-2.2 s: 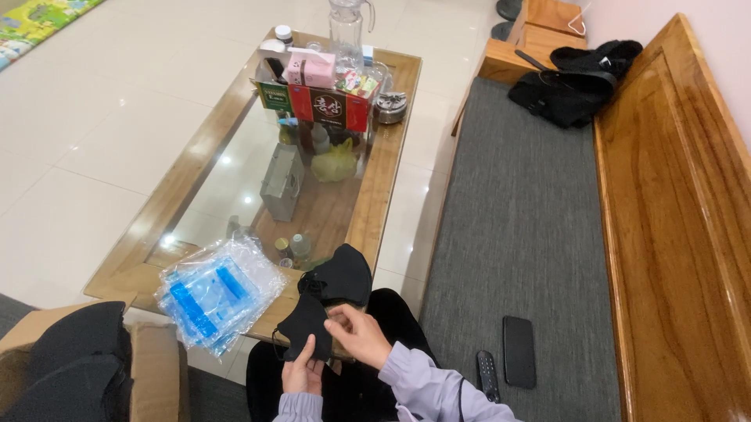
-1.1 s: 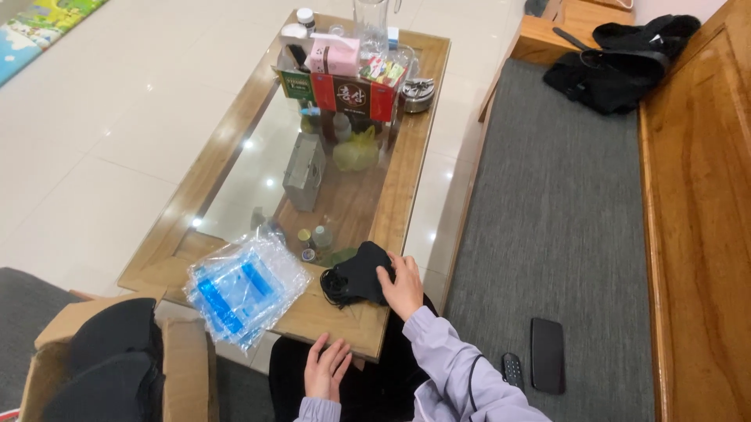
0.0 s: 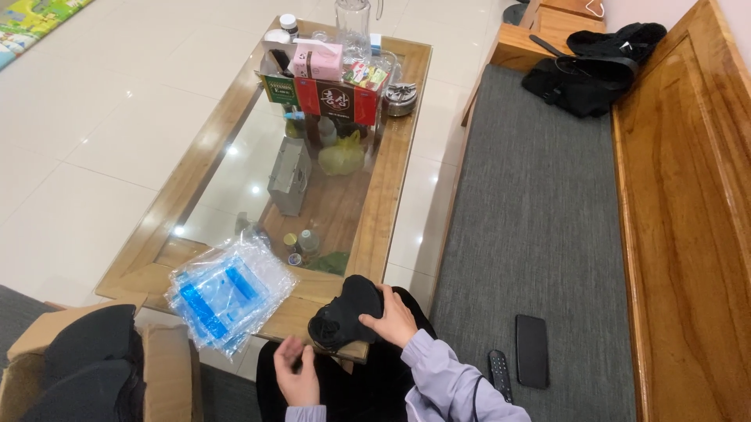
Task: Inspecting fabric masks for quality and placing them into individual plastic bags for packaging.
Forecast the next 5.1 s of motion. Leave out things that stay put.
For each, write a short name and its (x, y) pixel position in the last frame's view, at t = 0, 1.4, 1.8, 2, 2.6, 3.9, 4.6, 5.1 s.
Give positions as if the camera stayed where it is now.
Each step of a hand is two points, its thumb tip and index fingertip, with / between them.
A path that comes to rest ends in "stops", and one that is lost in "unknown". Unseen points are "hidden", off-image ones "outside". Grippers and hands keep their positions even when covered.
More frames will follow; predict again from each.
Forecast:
small stack of black masks: (347, 314) (336, 327) (341, 325) (341, 324) (344, 324) (344, 322) (329, 323) (329, 312)
left hand: (308, 347)/(293, 337) (333, 351)/(334, 309) (338, 345)/(333, 307) (329, 351)/(334, 307) (330, 351)/(334, 308) (331, 344)/(337, 310) (284, 322)/(318, 306) (296, 313)/(305, 301)
right hand: (359, 316)/(377, 286) (354, 338)/(338, 303) (359, 335)/(348, 292) (355, 337)/(343, 294) (356, 334)/(344, 306) (357, 327)/(345, 310) (336, 333)/(338, 311) (339, 316)/(336, 297)

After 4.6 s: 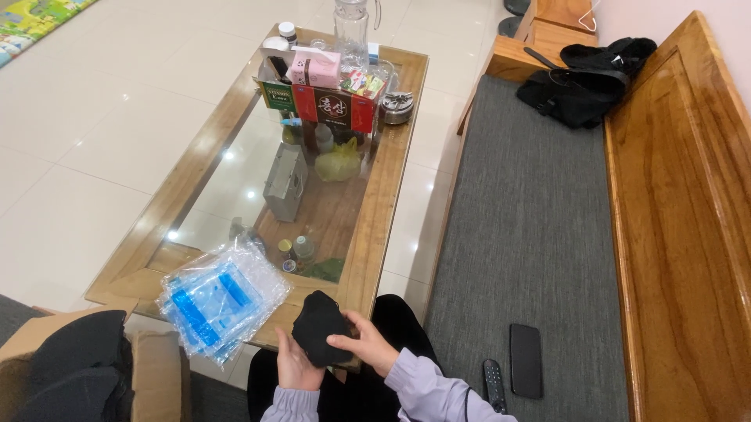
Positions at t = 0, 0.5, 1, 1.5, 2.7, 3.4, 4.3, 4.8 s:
small stack of black masks: (322, 328) (324, 316) (328, 313) (343, 301) (355, 318) (351, 306) (341, 342) (326, 342)
clear plastic bag with blue print: (225, 294) (225, 294) (219, 290) (264, 300) (297, 305) (325, 298) (336, 350) (321, 348)
left hand: (276, 327)/(311, 311) (289, 318)/(297, 306) (238, 317)/(232, 305) (281, 332)/(277, 312) (316, 323)/(316, 321) (317, 335)/(263, 334) (313, 346)/(317, 321) (308, 343)/(323, 330)
right hand: (329, 338)/(331, 316) (332, 321)/(329, 302) (332, 315)/(338, 307) (343, 303)/(349, 294) (360, 315)/(361, 307) (356, 302)/(354, 296) (345, 336)/(341, 319) (341, 337)/(332, 306)

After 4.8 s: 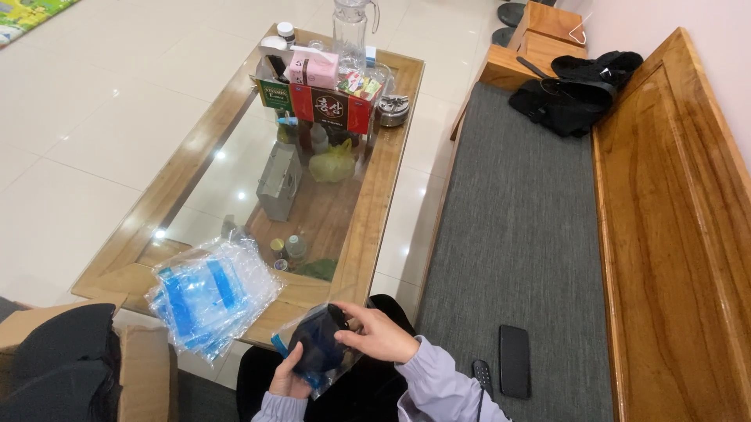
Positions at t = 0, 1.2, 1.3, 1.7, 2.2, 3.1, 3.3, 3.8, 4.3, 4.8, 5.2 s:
small stack of black masks: (320, 340) hidden hidden (471, 280) (482, 311) (497, 337) (490, 339) (499, 340) stops
clear plastic bag with blue print: (316, 346) (354, 327) (350, 325) (402, 301) (486, 310) (500, 338) (495, 340) (503, 342) stops
thick stack of black masks: (63, 390) (63, 390) (63, 390) (63, 390) (63, 390) (63, 390) (63, 390) (63, 390) (81, 342) (25, 419) (149, 384)
left hand: (302, 341)/(316, 328) (322, 331)/(317, 302) (323, 329)/(318, 303) (331, 327)/(328, 318) (319, 329)/(312, 308) (196, 356)/(185, 340) (72, 400)/(51, 389) (49, 304)/(24, 298) (93, 330)/(33, 335) (37, 406)/outside unknown
right hand: (336, 335)/(327, 304) (339, 330)/(337, 293) (337, 332)/(338, 289) (336, 329)/(338, 309) (473, 309)/(484, 309) (504, 328)/(547, 345) (495, 313)/(519, 304) (397, 335)/(391, 333) (387, 336)/(383, 335) (372, 339)/(366, 339) (389, 317)/(383, 315)

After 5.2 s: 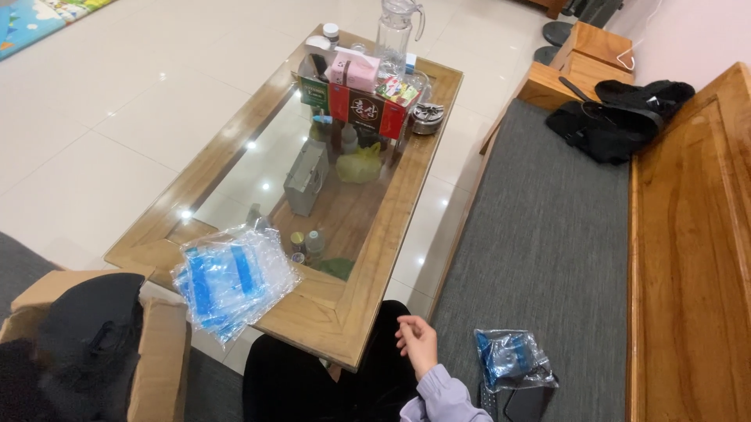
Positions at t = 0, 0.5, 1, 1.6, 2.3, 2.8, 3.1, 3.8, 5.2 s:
thick stack of black masks: (171, 355) (330, 333) (338, 321) (337, 318) (341, 321) (342, 320) (341, 319) (337, 301) (319, 319)
right hand: (402, 325)/(396, 322) (332, 346)/(335, 297) (338, 333)/(338, 315) (346, 330)/(342, 311) (349, 331)/(343, 314) (347, 327)/(343, 314) (345, 324)/(343, 315) (353, 314)/(350, 306) (343, 317)/(348, 295)

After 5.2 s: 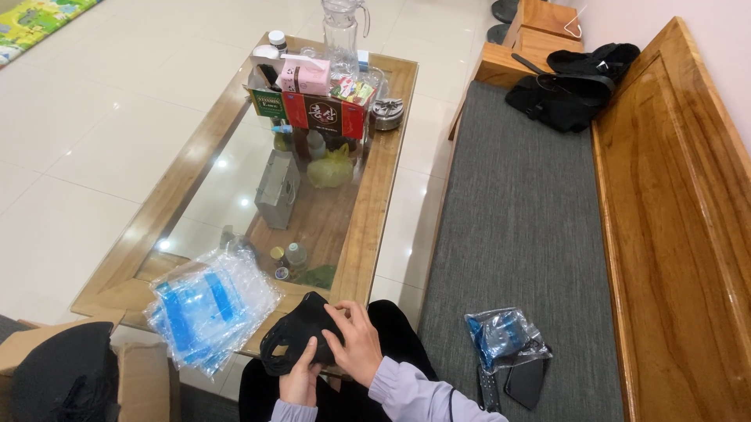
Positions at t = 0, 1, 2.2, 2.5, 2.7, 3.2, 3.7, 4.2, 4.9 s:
thick stack of black masks: (302, 335) (301, 336) (270, 346) (279, 345) (285, 345) (296, 340) (297, 340) (300, 341) (287, 345)
black fabric mask: (306, 331) (308, 330) (342, 289) (342, 287) (341, 287) (343, 285) (343, 285) (343, 285) hidden
black fabric mask: hidden hidden hidden hidden hidden hidden (303, 335) (307, 333) (343, 288)
left hand: (315, 338)/(301, 329) (317, 339)/(306, 328) (289, 351)/(278, 343) (299, 351)/(287, 342) (305, 350)/(292, 341) (317, 348)/(301, 338) (319, 346)/(300, 333) (322, 348)/(305, 332) (306, 350)/(287, 342)
right hand: (326, 329)/(327, 306) (328, 331)/(330, 322) (359, 288)/(366, 292) (360, 287)/(365, 285) (359, 288)/(365, 278) (345, 300)/(342, 292) (329, 333)/(324, 309) (330, 328)/(330, 321) (360, 289)/(368, 287)

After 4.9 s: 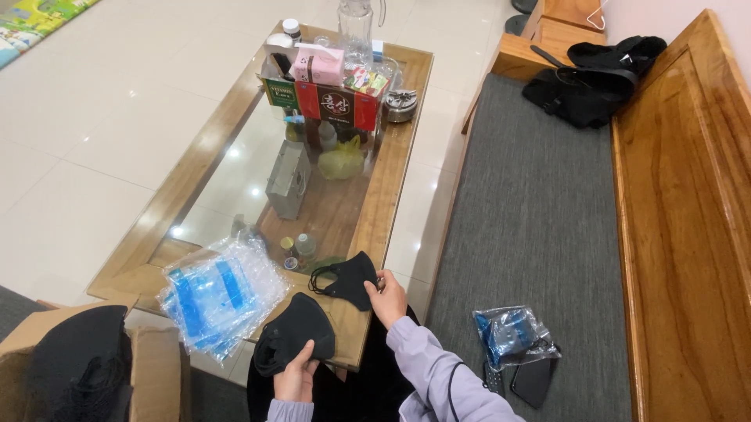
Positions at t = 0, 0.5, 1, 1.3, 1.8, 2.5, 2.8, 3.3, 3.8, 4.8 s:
black fabric mask: hidden hidden hidden hidden (306, 329) (311, 327) (314, 327) (345, 279) (349, 279) (353, 278)
right hand: (367, 282)/(375, 280) (353, 296)/(362, 272) (357, 295)/(362, 272) (354, 295)/(358, 271) (325, 331)/(329, 302) (333, 323)/(335, 317) (337, 318)/(338, 316) (360, 278)/(364, 279) (365, 278)/(370, 265) (332, 325)/(329, 305)

